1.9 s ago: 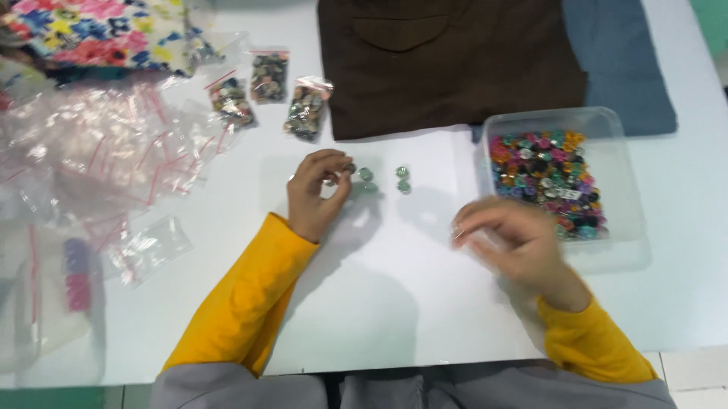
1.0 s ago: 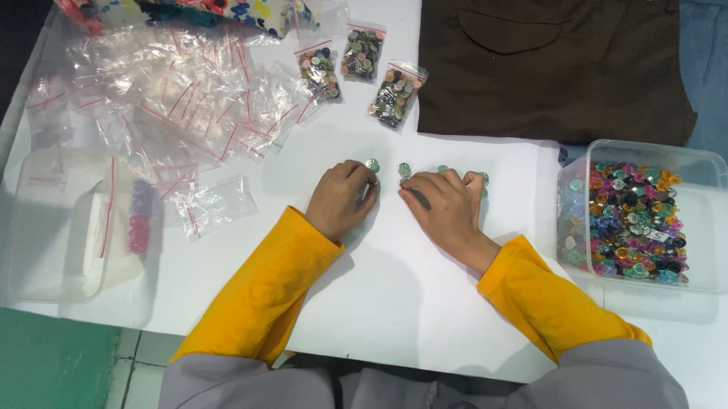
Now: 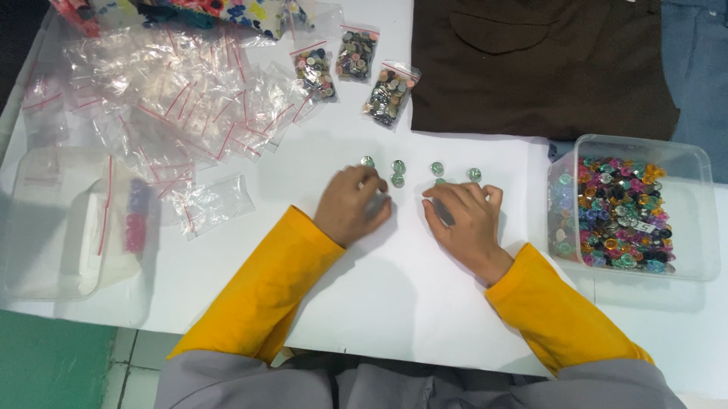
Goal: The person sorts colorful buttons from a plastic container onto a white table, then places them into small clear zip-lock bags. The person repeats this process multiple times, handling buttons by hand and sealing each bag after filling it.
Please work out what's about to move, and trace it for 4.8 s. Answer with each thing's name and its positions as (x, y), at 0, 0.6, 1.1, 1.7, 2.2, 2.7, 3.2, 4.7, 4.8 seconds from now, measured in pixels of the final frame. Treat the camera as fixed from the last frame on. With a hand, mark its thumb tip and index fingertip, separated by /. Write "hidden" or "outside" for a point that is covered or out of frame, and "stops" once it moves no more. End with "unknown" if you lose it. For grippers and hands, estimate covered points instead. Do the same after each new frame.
left hand: (389, 199)/(384, 188) (520, 249)/(524, 234) (581, 226)/(611, 186) (592, 207)/(607, 180) (632, 181)/(654, 166) (651, 194)/(660, 180) (643, 182)/(655, 165) (628, 186)/(639, 177) (627, 187)/(639, 176)
right hand: (426, 200)/(426, 195) (647, 201)/(646, 190) (589, 240)/(622, 172) (621, 229)/(627, 184) (653, 206)/(654, 184) (646, 208)/(644, 201) (638, 201)/(640, 180) (623, 200)/(624, 192) (630, 197)/(633, 185)

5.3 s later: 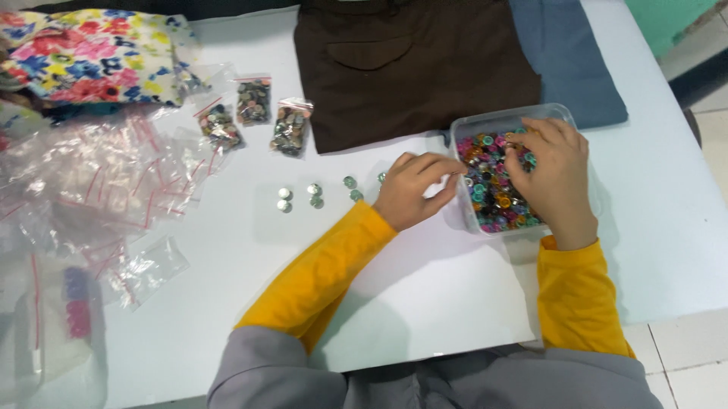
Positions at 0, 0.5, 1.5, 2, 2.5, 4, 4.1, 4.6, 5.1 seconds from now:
small clear zip-lock bag: hidden hidden hidden hidden hidden (216, 224) (217, 223) (187, 217) (213, 219)
dark metallic button: (464, 173) (280, 214) (236, 210) (228, 219) (228, 219) (228, 219) (228, 219) (228, 219) (218, 194)
dark metallic button: hidden (450, 168) (238, 203) (231, 213) (234, 212) (234, 212) (234, 212) (234, 212) (217, 192)
left hand: (456, 176)/(464, 167) (288, 216)/(288, 210) (241, 217)/(240, 212) (201, 205)/(192, 192) (212, 204)/(196, 191) (252, 221)/(211, 191) (250, 219)/(207, 189) (194, 197)/(175, 175) (208, 199)/(202, 194)
right hand: (511, 148)/(512, 141) (429, 155)/(426, 148) (241, 205)/(234, 203) (226, 209)/(223, 199) (231, 199)/(226, 186) (216, 222)/(212, 219) (214, 219)/(216, 218) (216, 208)/(206, 196) (220, 204)/(207, 190)

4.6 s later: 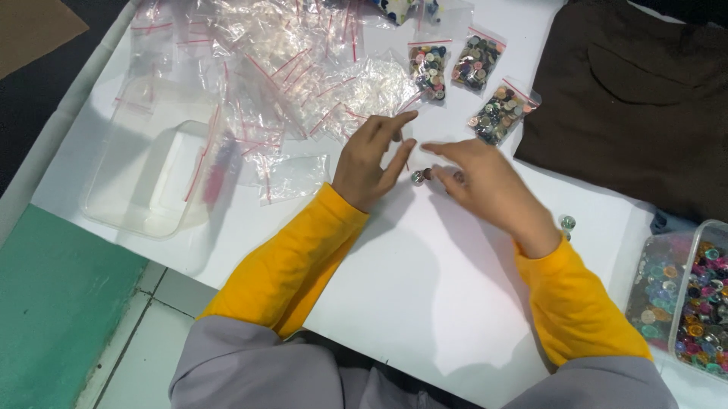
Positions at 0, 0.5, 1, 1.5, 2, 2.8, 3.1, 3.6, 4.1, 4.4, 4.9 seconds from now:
small clear zip-lock bag: (394, 157) (401, 167) (410, 176) (416, 170) (413, 174) (418, 167) (417, 166) (421, 165) (418, 167) (418, 162) (415, 158)
dark metallic button: (417, 176) (445, 155) (446, 158) (447, 160) (448, 163) hidden hidden (464, 148) (442, 153) hidden hidden
dark metallic button: (428, 174) (448, 153) hidden hidden hidden hidden hidden (468, 147) (447, 150) (457, 144) hidden
left hand: (411, 141)/(415, 111) (413, 147)/(405, 136) (424, 159)/(422, 155) (421, 154)/(430, 155) (444, 211)/(437, 141) (443, 187)/(432, 141) (440, 186)/(428, 139) (442, 187)/(433, 141) (442, 190)/(428, 138) (441, 182)/(422, 131) (436, 179)/(421, 130)
right hand: (430, 166)/(421, 146) (444, 167)/(439, 145) (439, 171)/(439, 161) (437, 172)/(439, 164) (441, 172)/(439, 168) (442, 168)/(443, 163) (439, 173)/(441, 168) (453, 153)/(458, 143) (434, 156)/(442, 143) (466, 140)/(456, 138) (467, 174)/(464, 147)

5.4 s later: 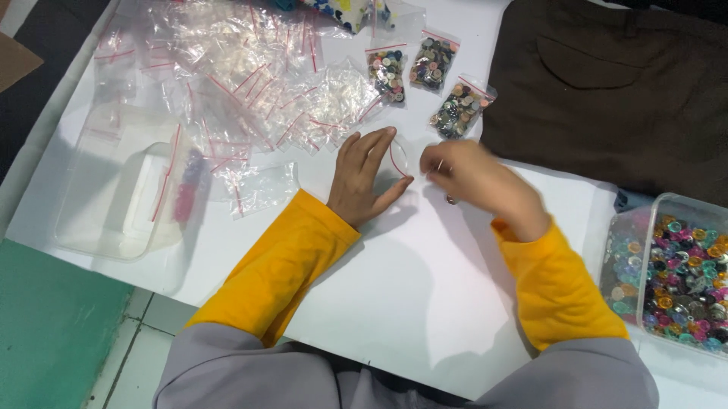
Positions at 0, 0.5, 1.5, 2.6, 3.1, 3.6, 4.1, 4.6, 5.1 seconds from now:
small clear zip-lock bag: (389, 164) (442, 172) (445, 177) (450, 183) (446, 179) (447, 177) (445, 178) (460, 152) (455, 142)
green and silver button: (452, 199) (464, 192) (500, 170) hidden hidden hidden hidden hidden hidden
green and silver button: hidden (510, 216) (510, 216) (498, 175) hidden hidden hidden hidden hidden
left hand: (410, 178)/(394, 133) (466, 191)/(453, 143) (465, 198)/(457, 148) (468, 210)/(468, 158) (468, 203)/(461, 149) (467, 204)/(462, 149) (468, 203)/(461, 148) (453, 178)/(451, 146) (446, 164)/(441, 149)
right hand: (432, 175)/(425, 169) (465, 164)/(461, 151) (493, 181)/(491, 162) (495, 183)/(492, 166) (533, 214)/(539, 183) (510, 183)/(507, 184) (470, 164)/(472, 160) (476, 156)/(475, 151) (451, 157)/(452, 155)

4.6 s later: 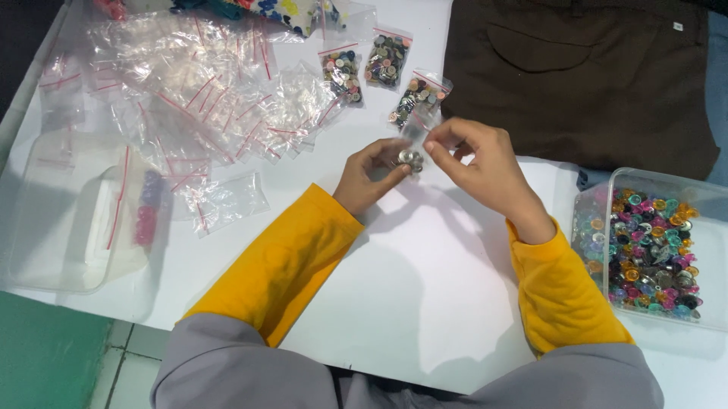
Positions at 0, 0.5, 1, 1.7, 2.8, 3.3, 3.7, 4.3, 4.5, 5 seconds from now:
small clear zip-lock bag: (414, 145) (412, 136) (417, 130) (405, 144) (425, 138) (416, 145) (414, 145) (409, 137) (411, 134) (402, 135)
left hand: (413, 172)/(408, 140) (407, 158)/(401, 144) (397, 153)/(399, 145) (409, 168)/(405, 146) (408, 162)/(408, 147) (412, 172)/(401, 149) (413, 169)/(406, 153) (411, 164)/(404, 151) (402, 153)/(402, 149) (400, 154)/(397, 150)
right hand: (427, 148)/(426, 143) (408, 151)/(410, 148) (423, 138)/(414, 140) (411, 152)/(413, 156) (421, 135)/(424, 144) (413, 146)/(413, 143) (412, 147)/(414, 144) (417, 144)/(415, 150) (417, 142)/(414, 146) (403, 166)/(408, 148)

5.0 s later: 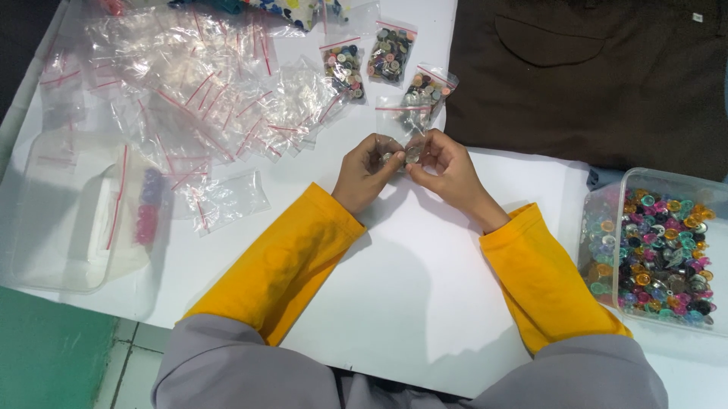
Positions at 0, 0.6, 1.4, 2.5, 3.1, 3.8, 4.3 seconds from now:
small clear zip-lock bag: (403, 135) (401, 132) (402, 132) (417, 143) (413, 153) stops
right hand: (403, 167)/(409, 149) (412, 158)/(415, 153) (412, 154)/(413, 147) (417, 147)/(422, 145) (417, 152)/(419, 144) (410, 158)/(415, 140) (409, 157)/(415, 143)

